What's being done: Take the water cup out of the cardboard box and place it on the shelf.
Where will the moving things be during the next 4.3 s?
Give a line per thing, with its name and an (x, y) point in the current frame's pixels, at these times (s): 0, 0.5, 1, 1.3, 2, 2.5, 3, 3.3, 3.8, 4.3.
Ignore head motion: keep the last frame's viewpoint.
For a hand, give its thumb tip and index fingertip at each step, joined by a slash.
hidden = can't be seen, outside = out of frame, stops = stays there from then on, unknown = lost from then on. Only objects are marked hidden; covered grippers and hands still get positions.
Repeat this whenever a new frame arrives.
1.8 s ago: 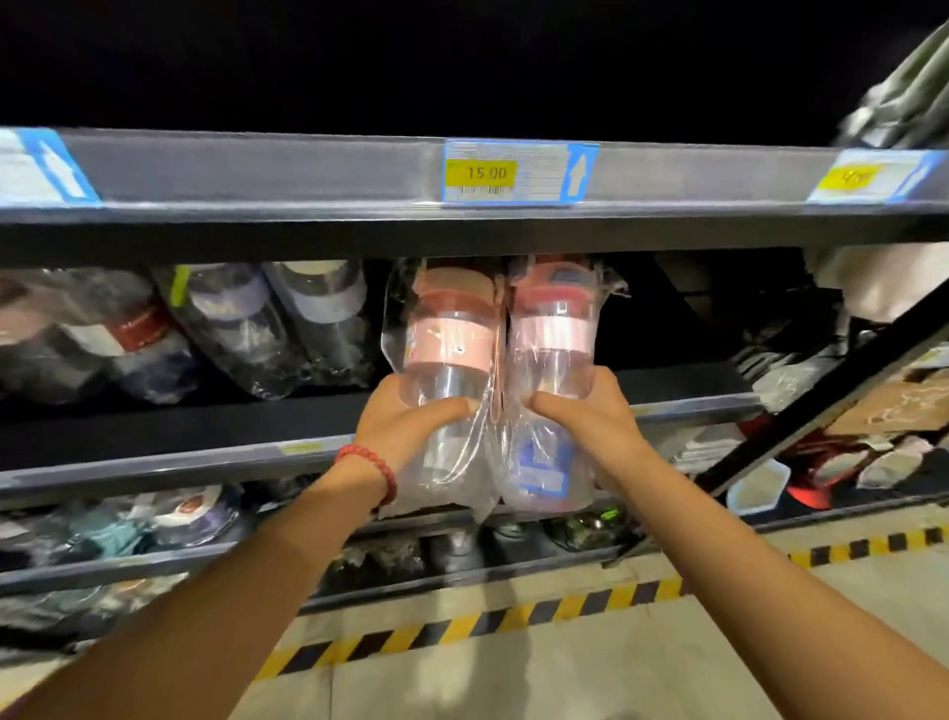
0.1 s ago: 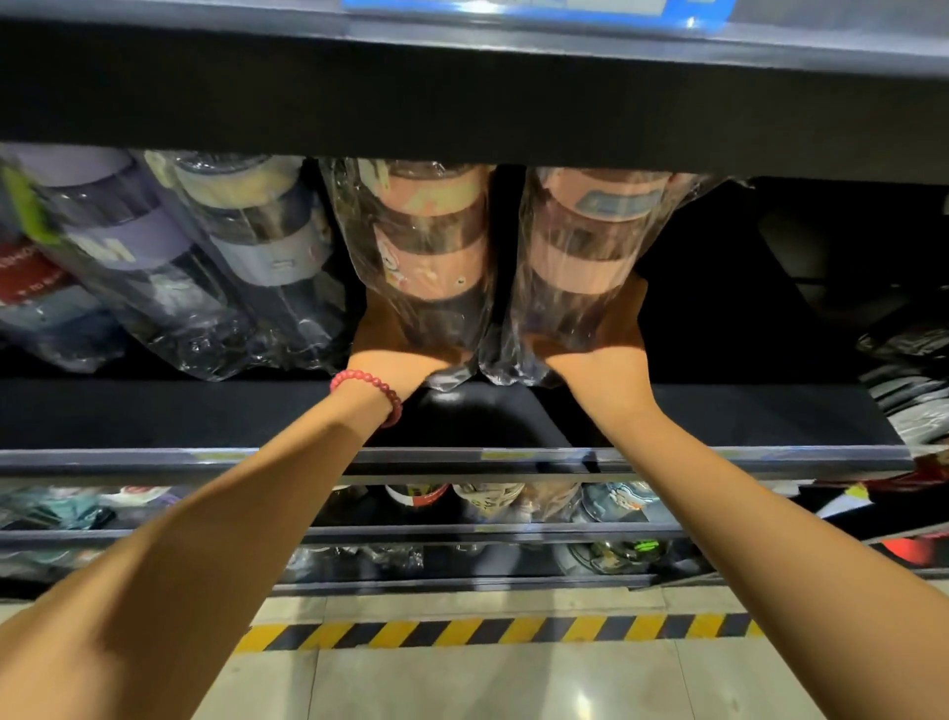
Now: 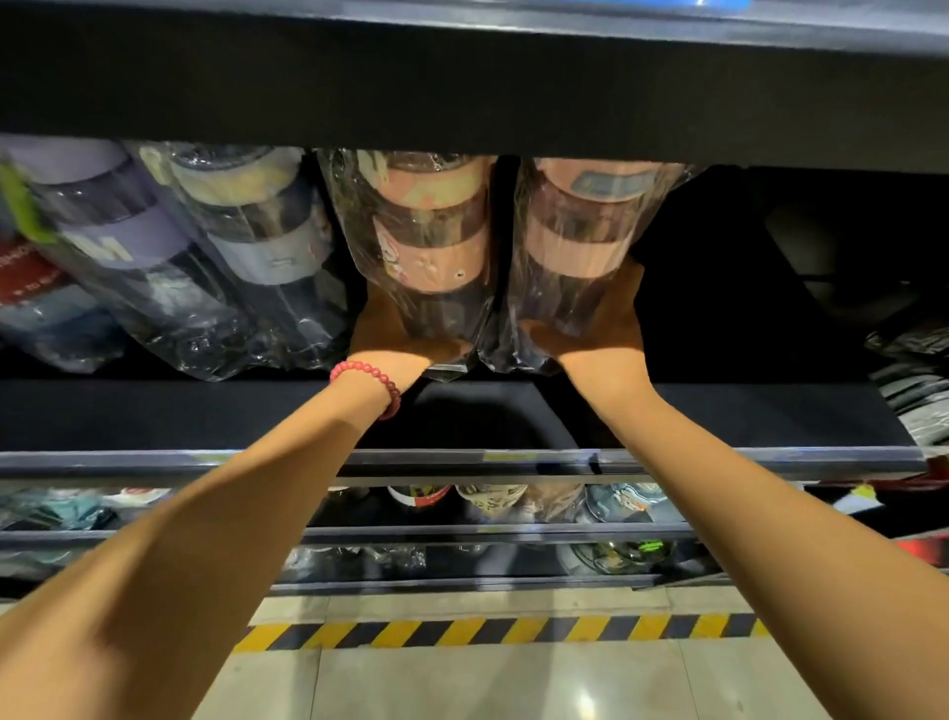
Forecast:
clear bottle with pink lid and plain pink band: (575, 255) (569, 244) (556, 261) stops
right hand: (519, 321)/(588, 273) (521, 305)/(605, 243) (582, 342)/(627, 331) outside/(832, 713) outside outside outside outside outside outside

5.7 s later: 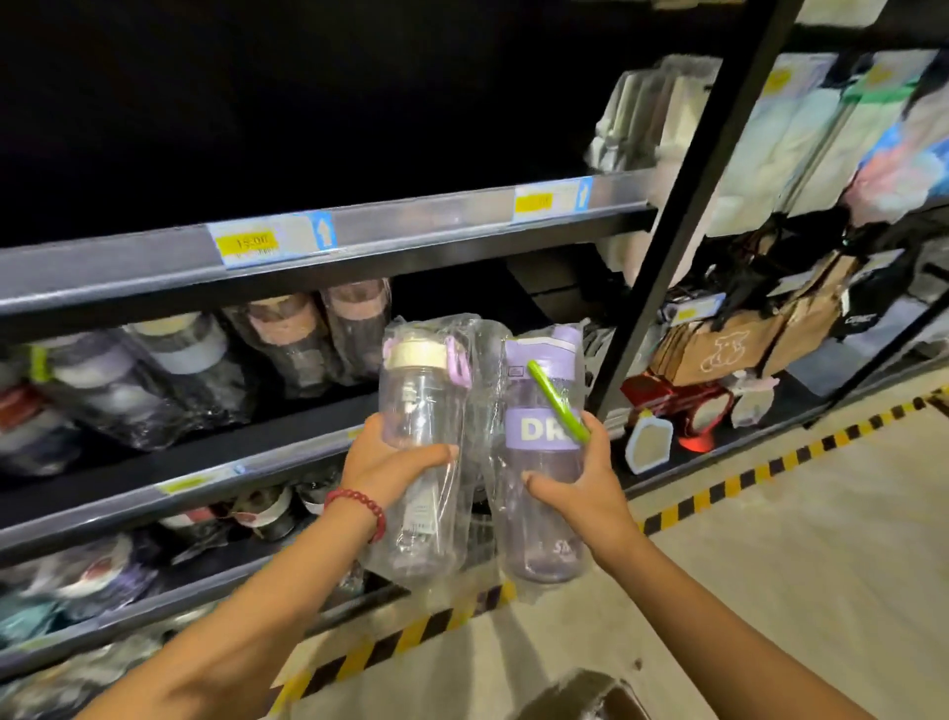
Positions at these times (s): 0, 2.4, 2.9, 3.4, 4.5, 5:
purple bottle with green strap: (543, 450) hidden (515, 287) (518, 286) hidden hidden
clear bottle with cream lid and lilac loop: (420, 450) hidden (438, 300) (439, 299) hidden hidden

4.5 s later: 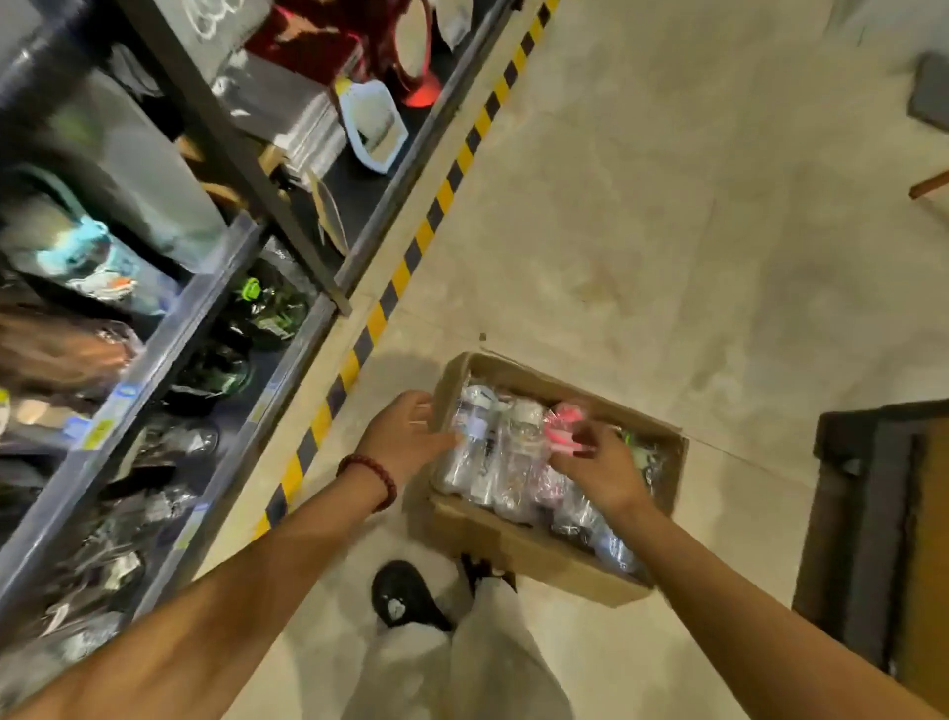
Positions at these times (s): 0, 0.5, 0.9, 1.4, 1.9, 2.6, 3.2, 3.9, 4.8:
clear bottle with bright pink lid and handle: (559, 457) (559, 457) (559, 457) (559, 453) (555, 455) (548, 459) (537, 414) hidden hidden
clear bottle with olive green lid: (629, 497) (629, 497) (629, 497) (627, 494) (618, 497) (634, 506) (654, 453) outside hidden
left hand: (461, 434)/(436, 398) (569, 496)/(543, 465) (568, 477)/(536, 451) (574, 483)/(548, 472) (567, 480)/(548, 471) (567, 482)/(539, 466) (580, 456)/(549, 417) unknown
right hand: (545, 456)/(562, 431) (614, 510)/(635, 491) (606, 507)/(644, 499) (604, 493)/(643, 500) (603, 488)/(629, 505) (610, 512)/(642, 502) (628, 476)/(649, 424) outside/(3, 565) unknown

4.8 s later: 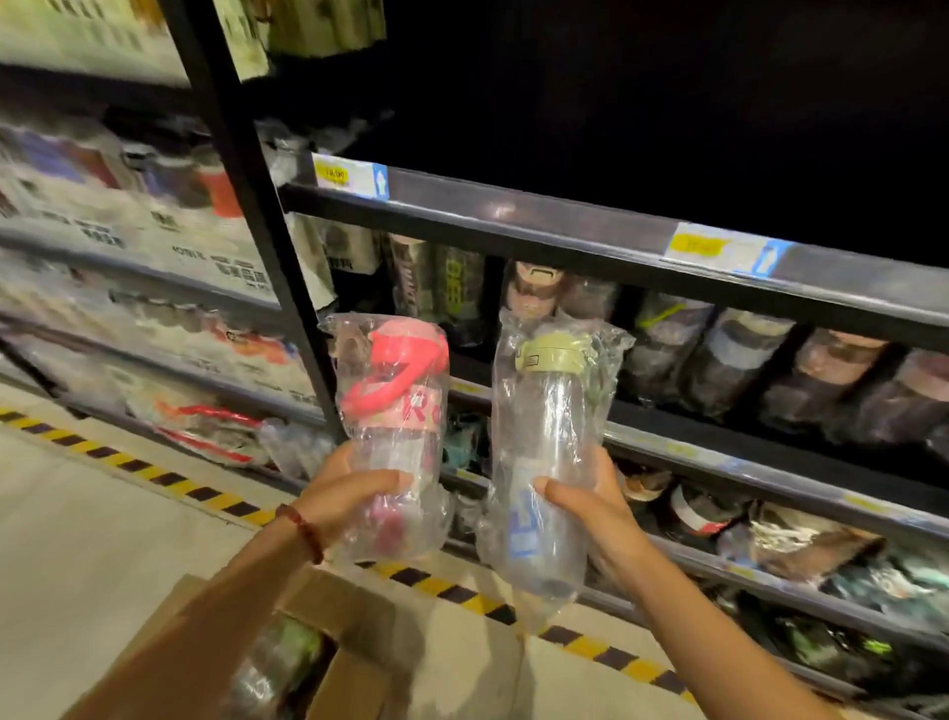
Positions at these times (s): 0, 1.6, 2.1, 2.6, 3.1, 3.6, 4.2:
clear bottle with bright pink lid and handle: (397, 438) (406, 297) (404, 298) (401, 299) (394, 300) stops
clear bottle with olive green lid: (546, 460) (520, 320) (491, 307) (462, 304) stops
left hand: (411, 493)/(412, 453) (449, 334)/(446, 319) unknown
right hand: (536, 489)/(561, 427) (503, 349)/(535, 332) (476, 350)/(505, 328) (433, 340)/(464, 323) (436, 344)/(464, 322) (440, 341)/(462, 322) (442, 343)/(483, 322)

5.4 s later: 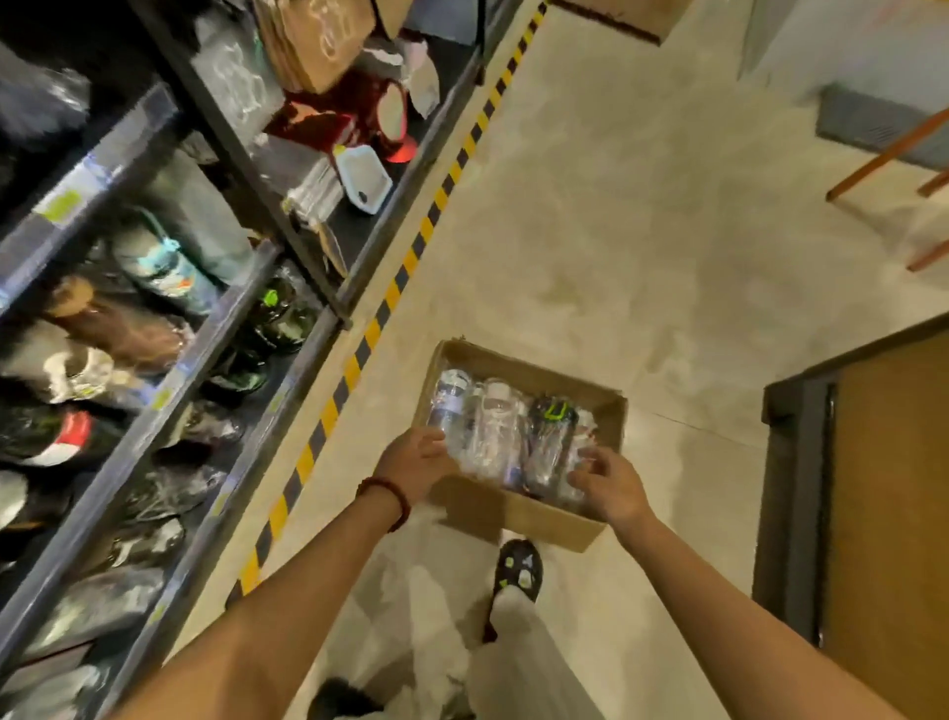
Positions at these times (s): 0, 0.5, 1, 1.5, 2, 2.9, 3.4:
clear bottle with white lid and handle: (494, 430) (494, 430) (496, 428) (499, 430) (458, 383) outside outside
gray bottle with black lid and lime handle: (549, 445) (549, 445) (556, 449) (560, 446) (545, 383) (184, 396) outside
left hand: (466, 463)/(452, 443) (512, 451)/(502, 438) (517, 433)/(479, 425) (512, 436)/(495, 427) (481, 383)/(455, 374) (18, 613)/outside outside
right hand: (566, 480)/(572, 463) (579, 465)/(585, 447) (539, 444)/(575, 443) (544, 443)/(577, 438) (522, 388)/(550, 362) (158, 454)/(169, 357) outside

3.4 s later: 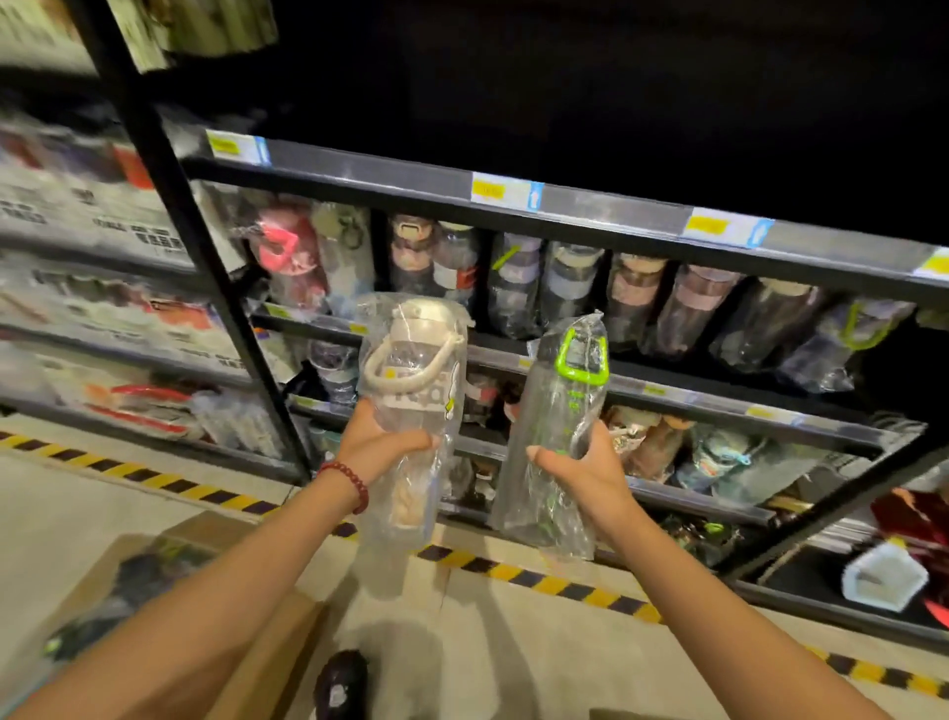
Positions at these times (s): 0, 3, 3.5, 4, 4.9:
clear bottle with white lid and handle: (409, 423) hidden (398, 270) stops
gray bottle with black lid and lime handle: (555, 438) (458, 290) stops
right hand: (524, 443)/(563, 412) (435, 310)/(464, 294) (432, 304)/(461, 284) (437, 311)/(464, 299) (447, 314)/(490, 295)

